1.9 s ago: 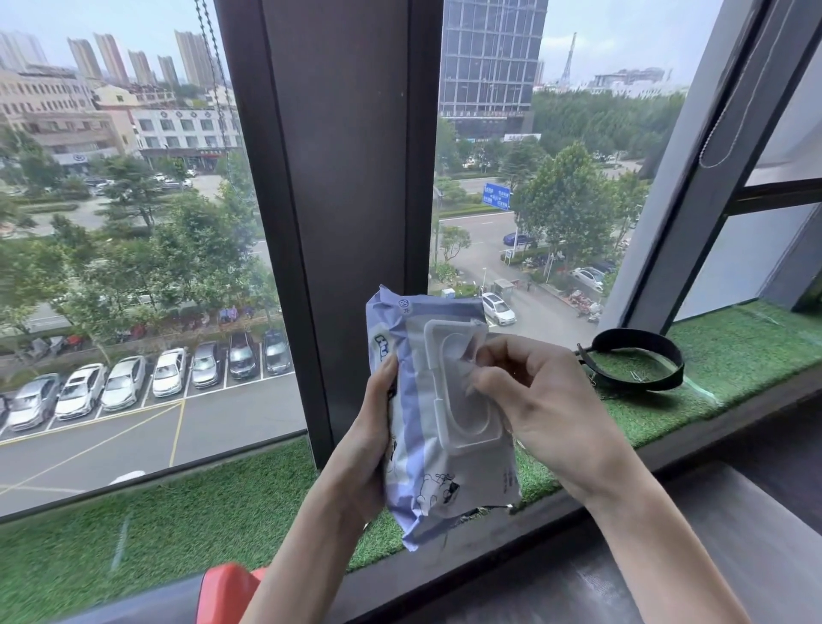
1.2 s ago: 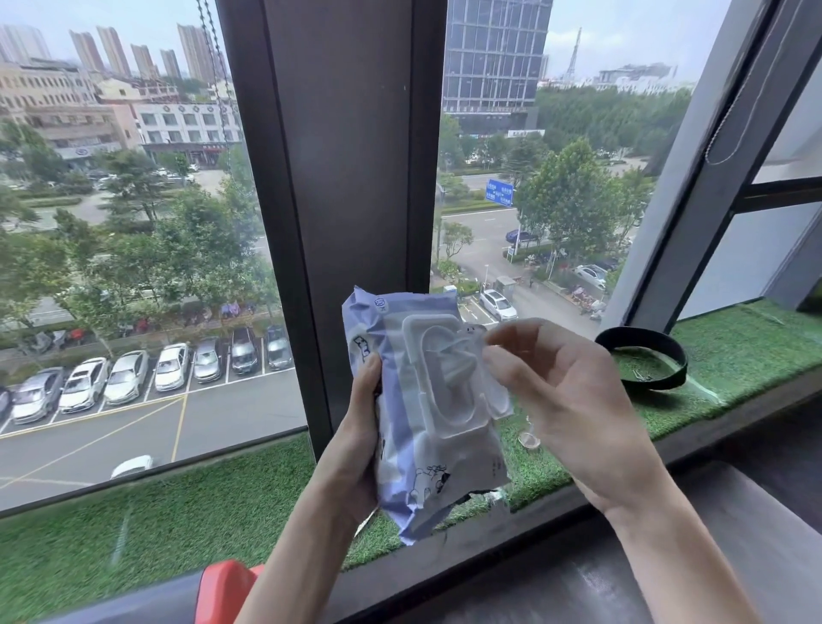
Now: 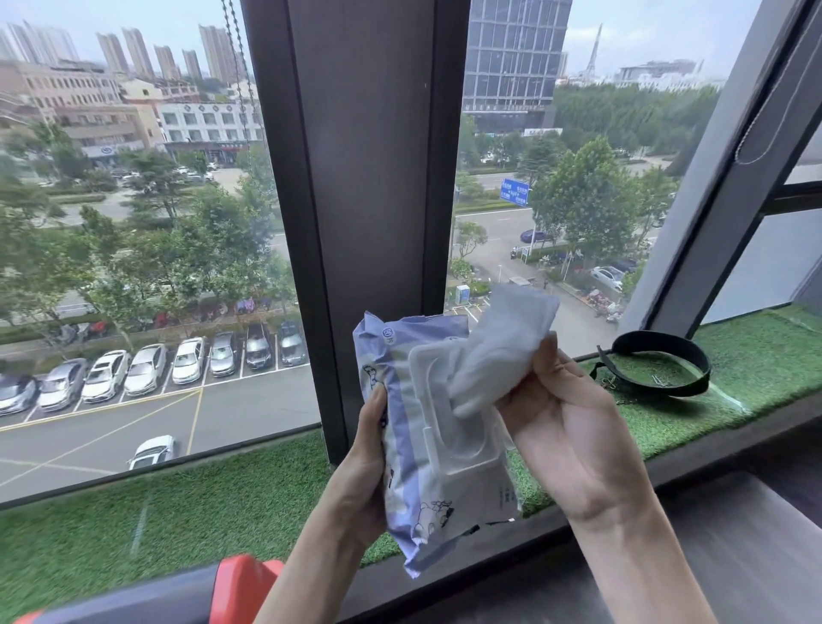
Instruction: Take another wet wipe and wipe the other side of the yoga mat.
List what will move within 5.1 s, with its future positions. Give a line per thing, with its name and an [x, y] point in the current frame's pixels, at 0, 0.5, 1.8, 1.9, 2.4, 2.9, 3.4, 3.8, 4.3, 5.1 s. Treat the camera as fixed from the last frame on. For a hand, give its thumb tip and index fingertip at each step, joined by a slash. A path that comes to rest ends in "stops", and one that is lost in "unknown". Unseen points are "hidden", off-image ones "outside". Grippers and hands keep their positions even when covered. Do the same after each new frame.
purple and white wet wipe pack: [433, 435] [388, 434] [367, 420] [368, 420] [365, 423] [366, 432] [369, 411] [368, 449] [365, 500] [362, 501]
white wet wipe: [501, 345] [528, 329] [423, 357] [419, 360] [384, 397] [393, 391] [396, 404] [387, 446] [375, 494] [384, 508]
left hand: [404, 391]/[454, 397] [342, 395]/[408, 393] [327, 380]/[387, 381] [329, 381]/[388, 383] [330, 380]/[389, 383] [329, 401]/[385, 397] [334, 376]/[362, 390] [360, 438]/[358, 435] [357, 485]/[356, 491] [372, 487]/[374, 494]
right hand: [540, 340]/[498, 320] [567, 295]/[518, 277] [369, 385]/[396, 366] [370, 399]/[390, 359] [367, 407]/[356, 385] [357, 400]/[384, 361] [371, 393]/[369, 389] [368, 430]/[370, 430] [359, 479]/[366, 484] [378, 499]/[379, 494]

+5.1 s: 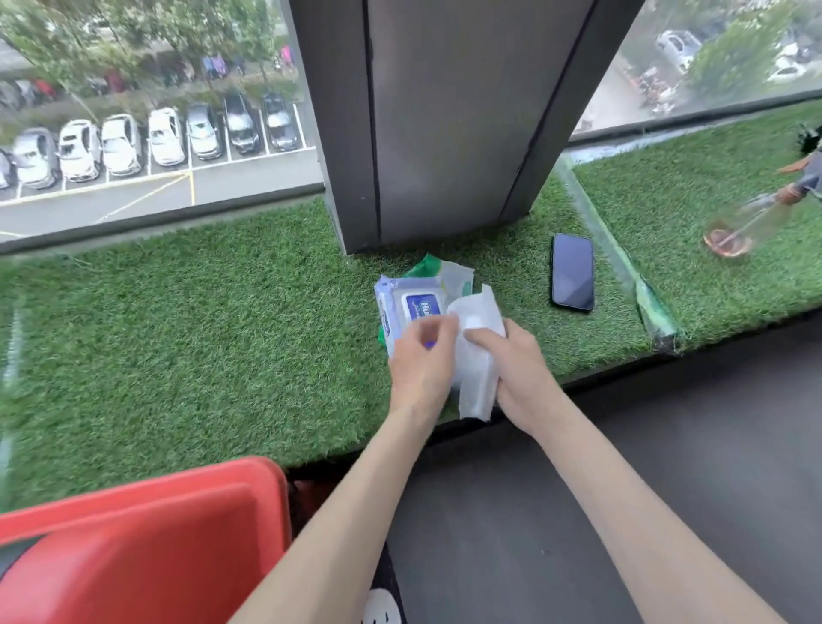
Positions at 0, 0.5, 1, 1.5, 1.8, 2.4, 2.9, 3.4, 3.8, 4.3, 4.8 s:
white wet wipe: [477, 351] [694, 601] outside outside outside [453, 558] [379, 475] [375, 479] [374, 483] [384, 519] [387, 523]
left hand: [456, 313]/[455, 323] [706, 589]/[702, 584] outside outside outside [447, 564]/[444, 560] [382, 543]/[380, 539] stops
right hand: [464, 334]/[464, 323] [725, 580]/[650, 549] outside outside outside [452, 567]/[442, 553] [390, 476]/[379, 475] [387, 480]/[378, 481] [388, 482]/[384, 485] [401, 515]/[398, 519] [399, 519]/[399, 520]

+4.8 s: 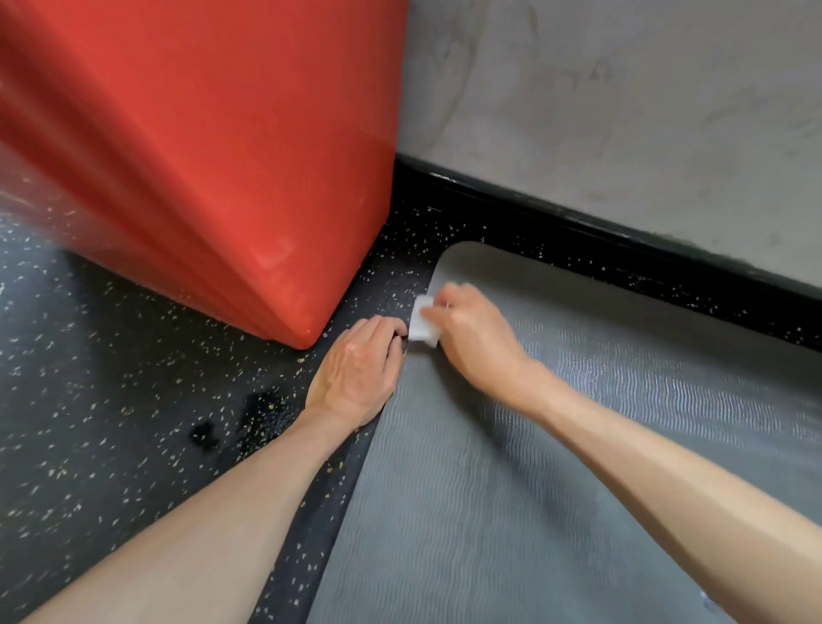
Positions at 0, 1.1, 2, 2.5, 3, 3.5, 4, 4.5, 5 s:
white wet wipe: [426, 320] [399, 397] [360, 507] [327, 569] outside outside outside outside [464, 571]
left hand: [395, 337]/[400, 336] [375, 350]/[390, 333] [403, 348]/[397, 335] [360, 511]/[364, 502] [333, 557]/[339, 557] [336, 553]/[342, 560] [372, 565]/[369, 556] [431, 576]/[417, 563] [410, 517]/[409, 509]
right hand: [452, 327]/[448, 334] [422, 409]/[413, 412] [388, 513]/[383, 517] [358, 582]/[353, 580] outside outside outside outside [489, 583]/[478, 559]

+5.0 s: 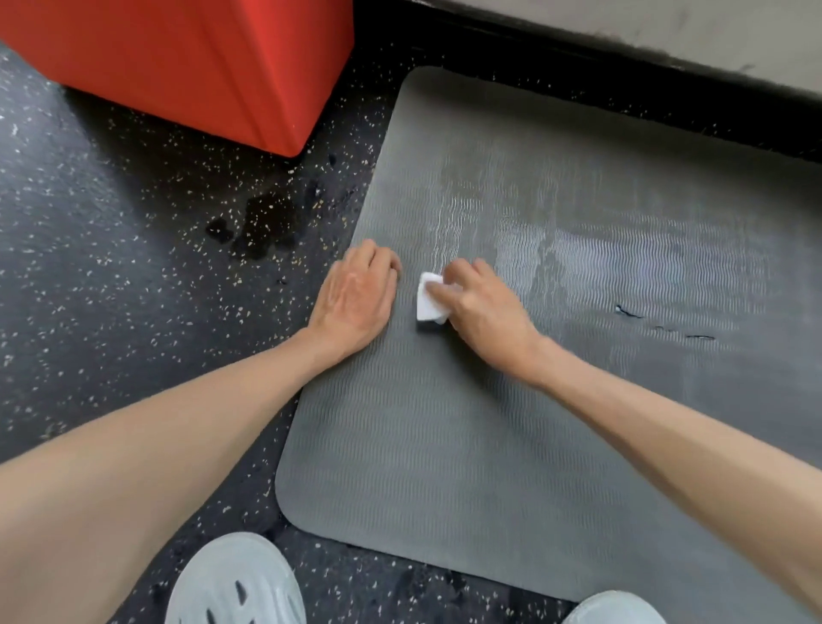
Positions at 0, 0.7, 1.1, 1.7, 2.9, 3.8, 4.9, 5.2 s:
white wet wipe: [434, 299] [440, 279] [453, 199] [458, 102] [504, 171] [509, 165] [488, 372] [487, 311]
left hand: [390, 268]/[390, 269] [426, 168]/[420, 131] [419, 164]/[411, 125] [419, 171]/[409, 134] [422, 171]/[412, 135] [421, 172]/[410, 136] [422, 182]/[424, 146] [481, 259]/[487, 225]
right hand: [452, 296]/[446, 295] [451, 265]/[439, 269] [470, 177]/[455, 196] [465, 97]/[470, 105] [521, 160]/[517, 173] [526, 157]/[523, 174] [503, 352]/[492, 360] [505, 306]/[498, 304]

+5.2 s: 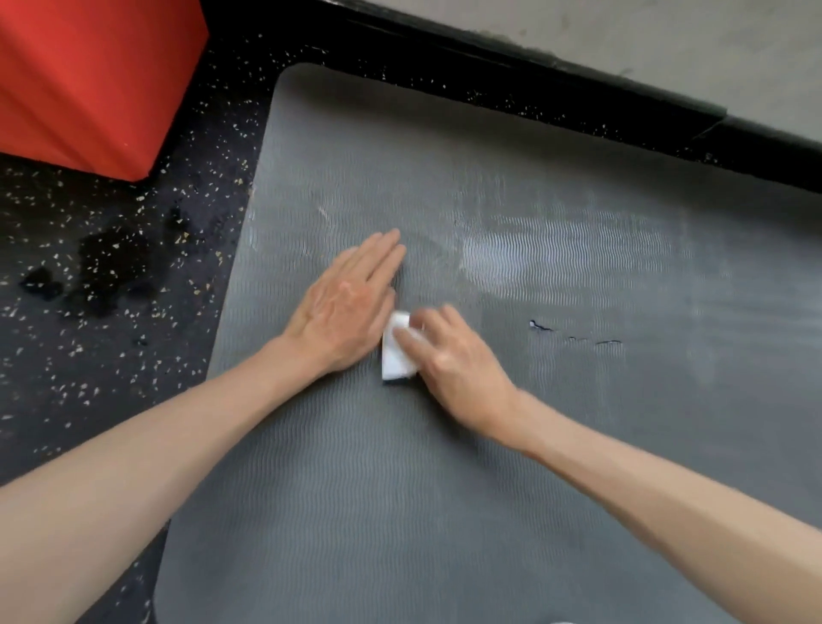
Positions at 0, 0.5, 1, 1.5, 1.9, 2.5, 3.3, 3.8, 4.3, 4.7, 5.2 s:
white wet wipe: [399, 346] [408, 440] outside [424, 449] [412, 558] [433, 448] [487, 474] [500, 379] [492, 419] [490, 424] [486, 370]
left hand: [387, 290]/[392, 248] [392, 332]/[400, 295] [389, 332]/[401, 286] [416, 290]/[420, 243] [424, 306]/[428, 264] [418, 312]/[421, 271] [433, 360]/[432, 310] [434, 359]/[432, 310] [439, 360]/[430, 314] [432, 309]/[433, 307] [446, 223]/[437, 223]
right hand: [418, 341]/[412, 335] [425, 434]/[416, 424] [404, 596]/[392, 593] [449, 445]/[433, 430] [429, 543]/[418, 534] [465, 446]/[447, 438] [511, 464]/[484, 447] [521, 382]/[503, 367] [513, 430]/[497, 398] [496, 440]/[486, 427] [496, 393]/[484, 379]

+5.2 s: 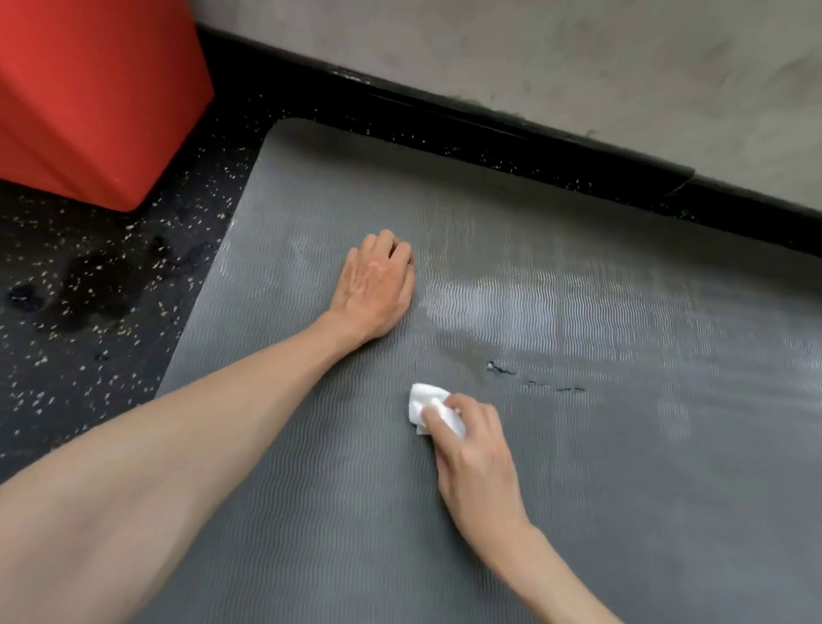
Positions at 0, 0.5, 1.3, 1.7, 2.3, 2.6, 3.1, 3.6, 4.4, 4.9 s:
white wet wipe: [434, 409] [433, 351] [431, 258] [438, 199] [467, 168] [471, 198] [485, 192] [474, 211] [481, 245] [476, 283]
right hand: [443, 434]/[431, 418] [443, 380]/[428, 356] [444, 284]/[425, 266] [456, 227]/[441, 221] [492, 189]/[474, 181] [494, 217]/[480, 212] [508, 214]/[494, 207] [491, 233]/[481, 232] [494, 265]/[484, 259] [494, 295]/[477, 279]

